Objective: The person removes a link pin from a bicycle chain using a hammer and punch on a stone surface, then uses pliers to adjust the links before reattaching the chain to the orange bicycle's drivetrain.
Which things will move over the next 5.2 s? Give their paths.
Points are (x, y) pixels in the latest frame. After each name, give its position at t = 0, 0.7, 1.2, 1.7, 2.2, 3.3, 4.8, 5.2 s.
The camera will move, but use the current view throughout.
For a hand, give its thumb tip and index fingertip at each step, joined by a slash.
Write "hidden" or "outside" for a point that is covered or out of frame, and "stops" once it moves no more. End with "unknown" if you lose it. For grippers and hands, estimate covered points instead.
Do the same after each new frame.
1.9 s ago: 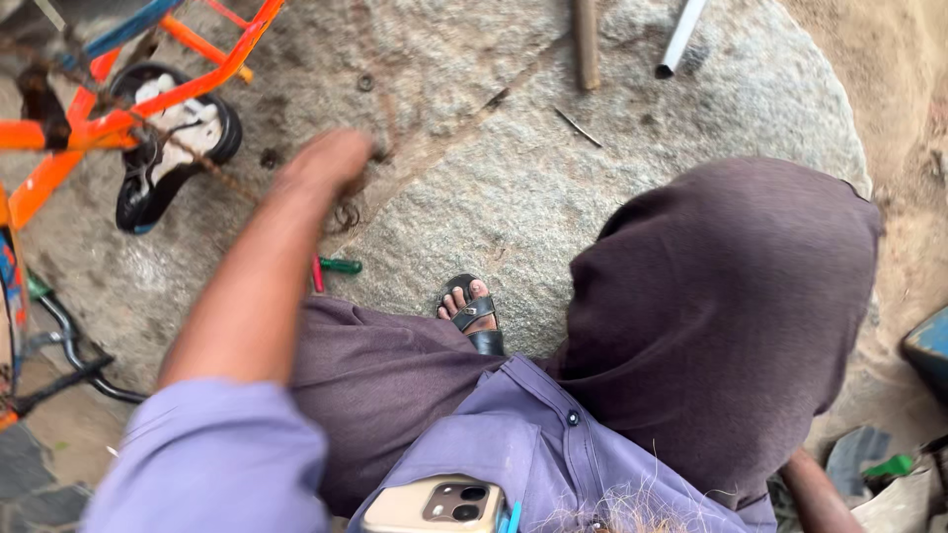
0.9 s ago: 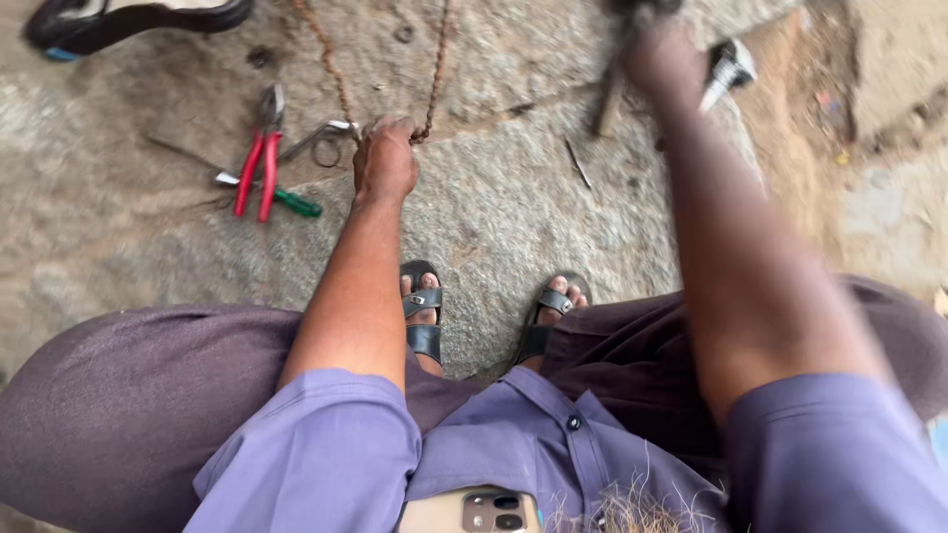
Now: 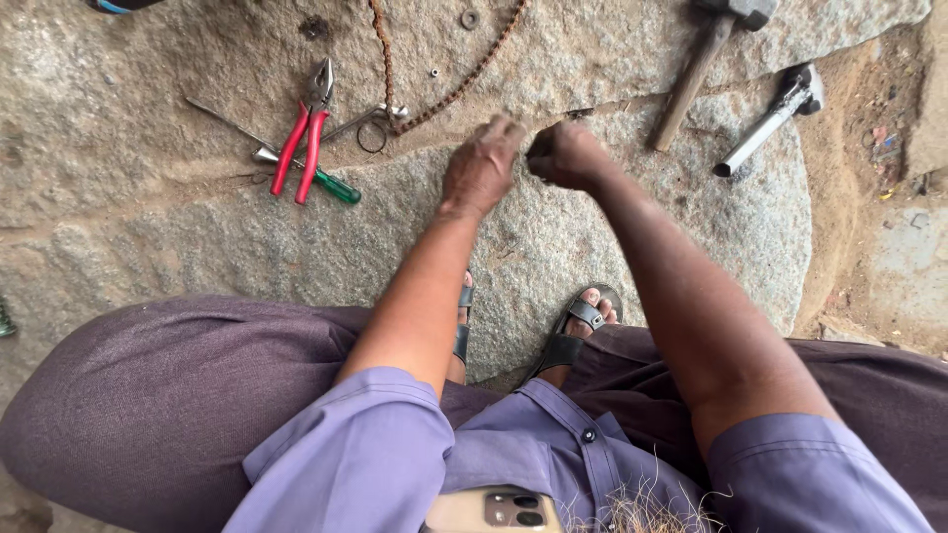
thin metal punch: (524, 150) (509, 140) (498, 144) (492, 141) (500, 145) (494, 148) (504, 139) (504, 144)
small metal-handled hammer: (770, 121) (782, 107) (831, 66) (537, 155) (527, 167) (531, 168) (548, 154) (541, 156)
left hand: (495, 145)/(521, 130) (475, 152)/(486, 134) (467, 144)/(474, 140) (471, 132)/(457, 123) (475, 146)/(485, 144) (474, 160)/(479, 150) (482, 148)/(479, 142) (483, 149)/(479, 141)
right hand: (532, 161)/(540, 165) (753, 145)/(790, 138) (719, 86)/(734, 89) (521, 178)/(540, 184) (531, 189)/(538, 193) (539, 194)/(543, 197) (549, 186)/(556, 183) (543, 183)/(551, 178)

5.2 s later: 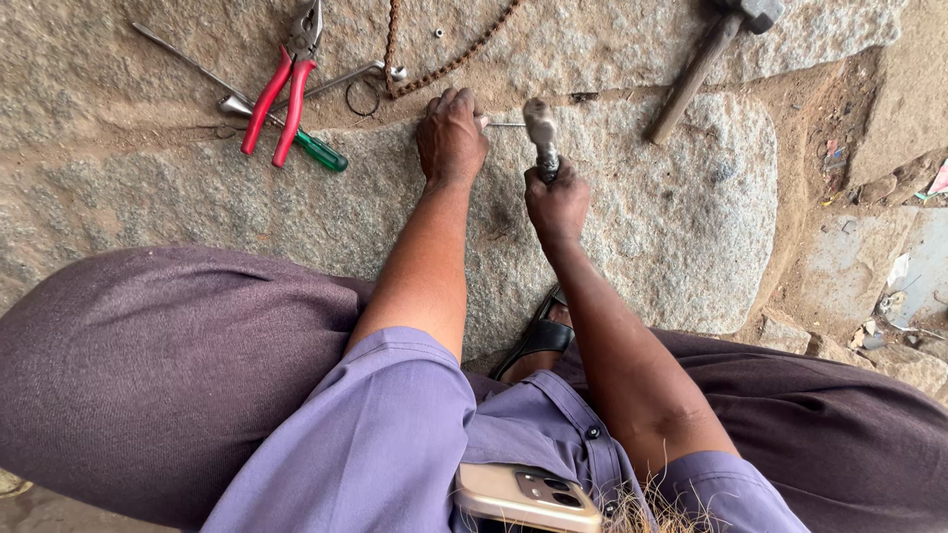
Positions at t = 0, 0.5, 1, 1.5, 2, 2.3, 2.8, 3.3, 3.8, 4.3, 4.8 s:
rusty bicycle chain: (404, 90) (404, 90) (404, 90) (437, 65) (467, 65) (457, 81) (480, 73) (506, 79) (493, 84) (501, 85) (499, 78)
small metal-handled hammer: (545, 147) (555, 148) (580, 181) stops
left hand: (475, 127)/(474, 118) (474, 119)/(466, 101) (461, 77)/(472, 26) (457, 94)/(455, 40) (477, 87)/(484, 61) (470, 91)/(472, 76) (487, 78)/(491, 69) (509, 87)/(515, 72) (496, 91)/(503, 84) (499, 90)/(507, 81) (486, 82)/(497, 70)
right hand: (534, 174)/(541, 169) (546, 167)/(556, 172) (557, 188)/(570, 214) (563, 184)/(577, 210) (561, 184)/(573, 215) (560, 184)/(572, 214) stops

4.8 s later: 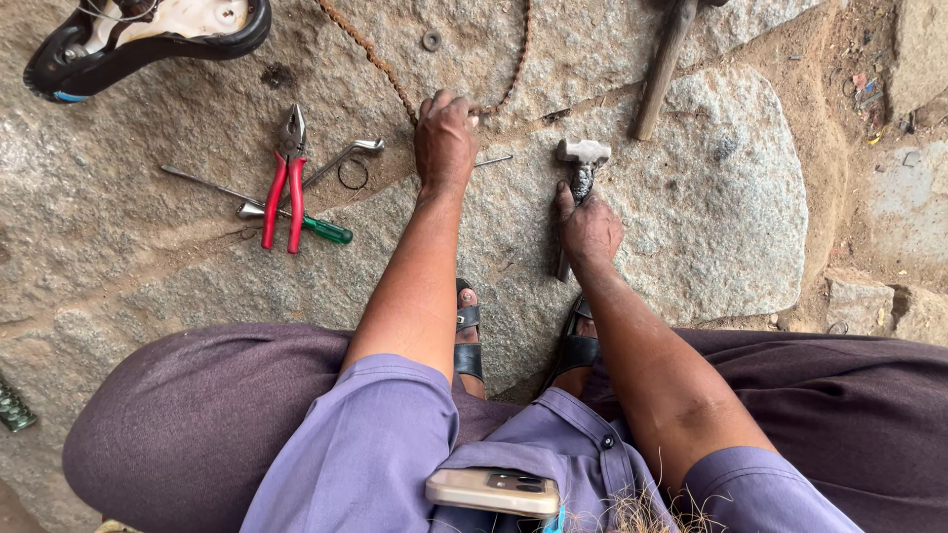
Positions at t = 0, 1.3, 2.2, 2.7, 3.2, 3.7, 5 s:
rusty bicycle chain: (471, 113) (475, 107) (430, 83) (435, 90) (455, 57) (479, 45) (479, 114)
large wooden-handled hammer: (670, 49) (670, 49) (551, 98) (542, 76) (542, 76) (542, 73) (557, 103)
left hand: (461, 120)/(468, 105) (465, 104)/(474, 101) (440, 95)/(429, 87) (437, 99)/(428, 84) (467, 65)/(462, 41) (466, 62)/(484, 15) (475, 124)/(481, 113)
right hand: (562, 187)/(580, 212) (599, 176)/(617, 202) (589, 179)/(604, 171) (520, 121)/(520, 97) (504, 127)/(509, 125) (497, 112)/(502, 85) (492, 103)/(502, 88)

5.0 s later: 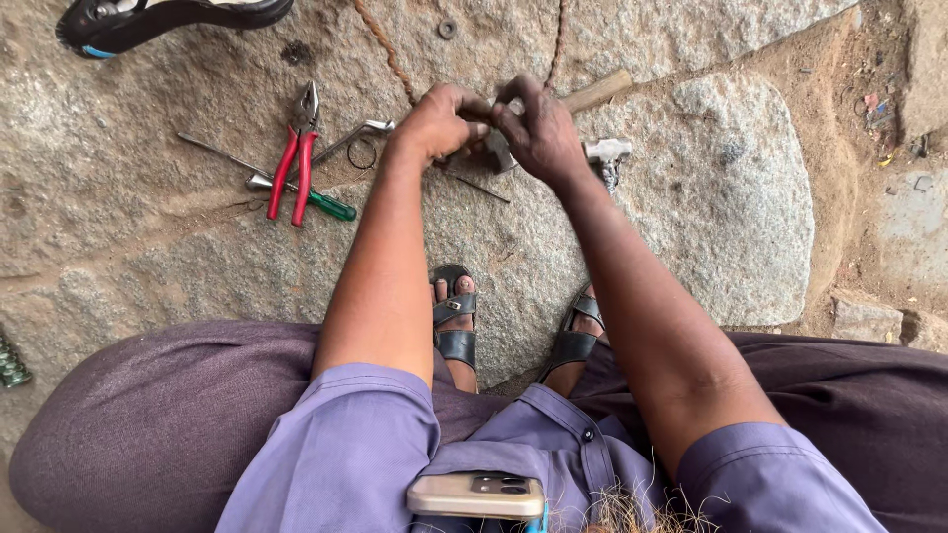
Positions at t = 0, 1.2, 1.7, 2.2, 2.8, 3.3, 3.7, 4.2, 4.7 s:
rusty bicycle chain: (486, 116) (493, 128) (491, 137) stops
small metal-handled hammer: (609, 172) (609, 172) (609, 172) (609, 172) (609, 172) (601, 195) (610, 158) (537, 148) (529, 155)
left hand: (481, 126)/(488, 115) (465, 120)/(459, 111) (477, 123)/(478, 118) (479, 113)/(477, 113) (468, 117)/(467, 111) (464, 119)/(469, 97) (474, 111)/(473, 100) (476, 109)/(469, 98) (472, 99)/(463, 86)
right hand: (499, 106)/(509, 92) (506, 123)/(513, 124) (504, 130)/(506, 127) (506, 129)/(509, 125) (499, 148)/(503, 134) (610, 166)/(645, 164) (593, 170)/(627, 180) (520, 167)/(543, 149) (520, 174)/(538, 174)

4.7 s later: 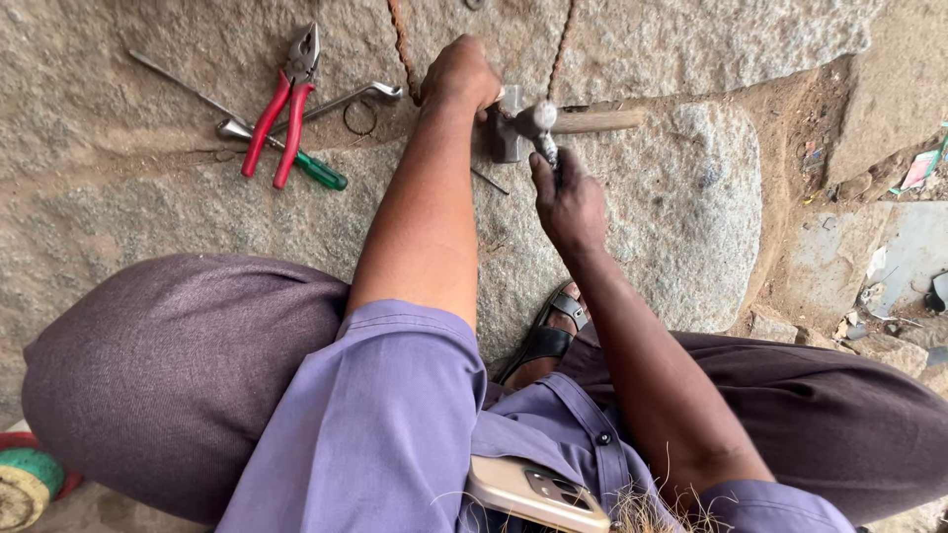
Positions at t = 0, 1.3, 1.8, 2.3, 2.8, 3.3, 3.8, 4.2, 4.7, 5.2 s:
rusty bicycle chain: (508, 118) (511, 114) (505, 116) (507, 102) (511, 115) (507, 112) (499, 112) (445, 90) (442, 88) (505, 118)
thin metal punch: (489, 181) (490, 176) (545, 82) (521, 85) (501, 90) (499, 85) (495, 96) (498, 99) (501, 101) (504, 104)
small metal-handled hammer: (545, 145) (614, 216) (614, 216) (614, 216) (610, 215) (618, 167) (695, 86) (634, 127) (625, 125) (582, 186)
left hand: (492, 75)/(482, 59) (489, 55)/(492, 71) (486, 91)/(512, 62) (512, 94)/(508, 80) (519, 110)/(516, 100) (516, 104)/(509, 94) (496, 102)/(500, 96) (506, 109)/(503, 104) (503, 111)/(505, 104) (509, 117)/(501, 107)
right hand: (538, 163)/(549, 166) (505, 193)/(509, 184) (563, 107)/(568, 102) (538, 96)/(551, 82) (596, 185)/(608, 180) (595, 159)/(610, 159) (631, 95)/(643, 64) (586, 135)/(616, 90) (575, 128)/(605, 85) (552, 161)/(555, 167)

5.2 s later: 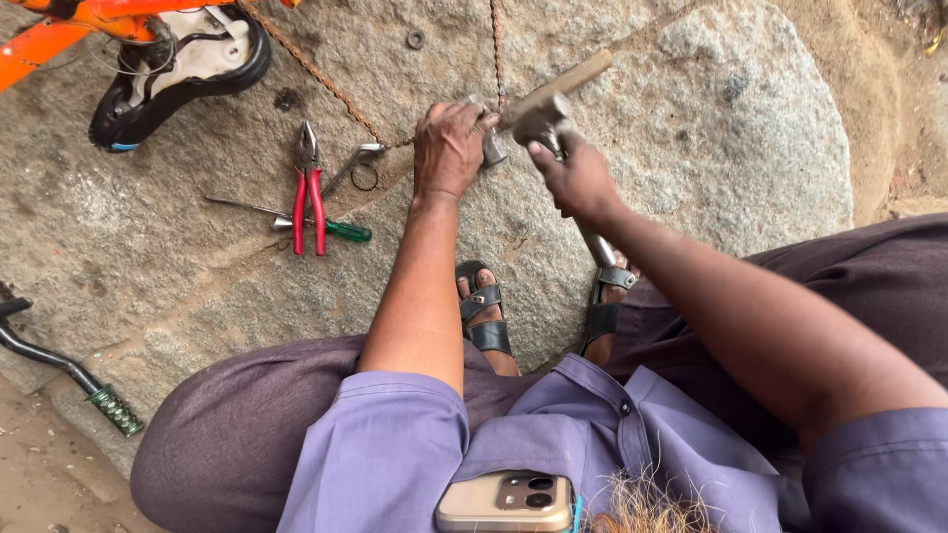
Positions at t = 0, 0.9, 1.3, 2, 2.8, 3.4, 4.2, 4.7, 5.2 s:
rusty bicycle chain: (486, 127) (506, 81) (499, 84) (485, 90) (511, 64) (529, 82) (533, 81) (537, 82) (524, 90)
thin metal punch: (483, 114) (488, 100) (483, 89) (473, 65) (494, 29) (513, 41) hidden hidden (478, 2)
small metal-handled hammer: (566, 166) (589, 223) stops
left hand: (488, 125)/(479, 119) (508, 110)/(497, 98) (452, 72)/(462, 79) (466, 41)/(466, 57) (479, 4)/(477, 8) (475, 23)/(483, 25) outside/(522, 18) (549, 2)/(533, 18) outside
right hand: (535, 151)/(550, 151) (503, 117)/(492, 99) (496, 106)/(493, 92) (533, 86)/(541, 110) (561, 90)/(566, 88) (563, 92)/(582, 98) (567, 107)/(575, 110) (571, 99)/(567, 100) (567, 110)/(568, 91)

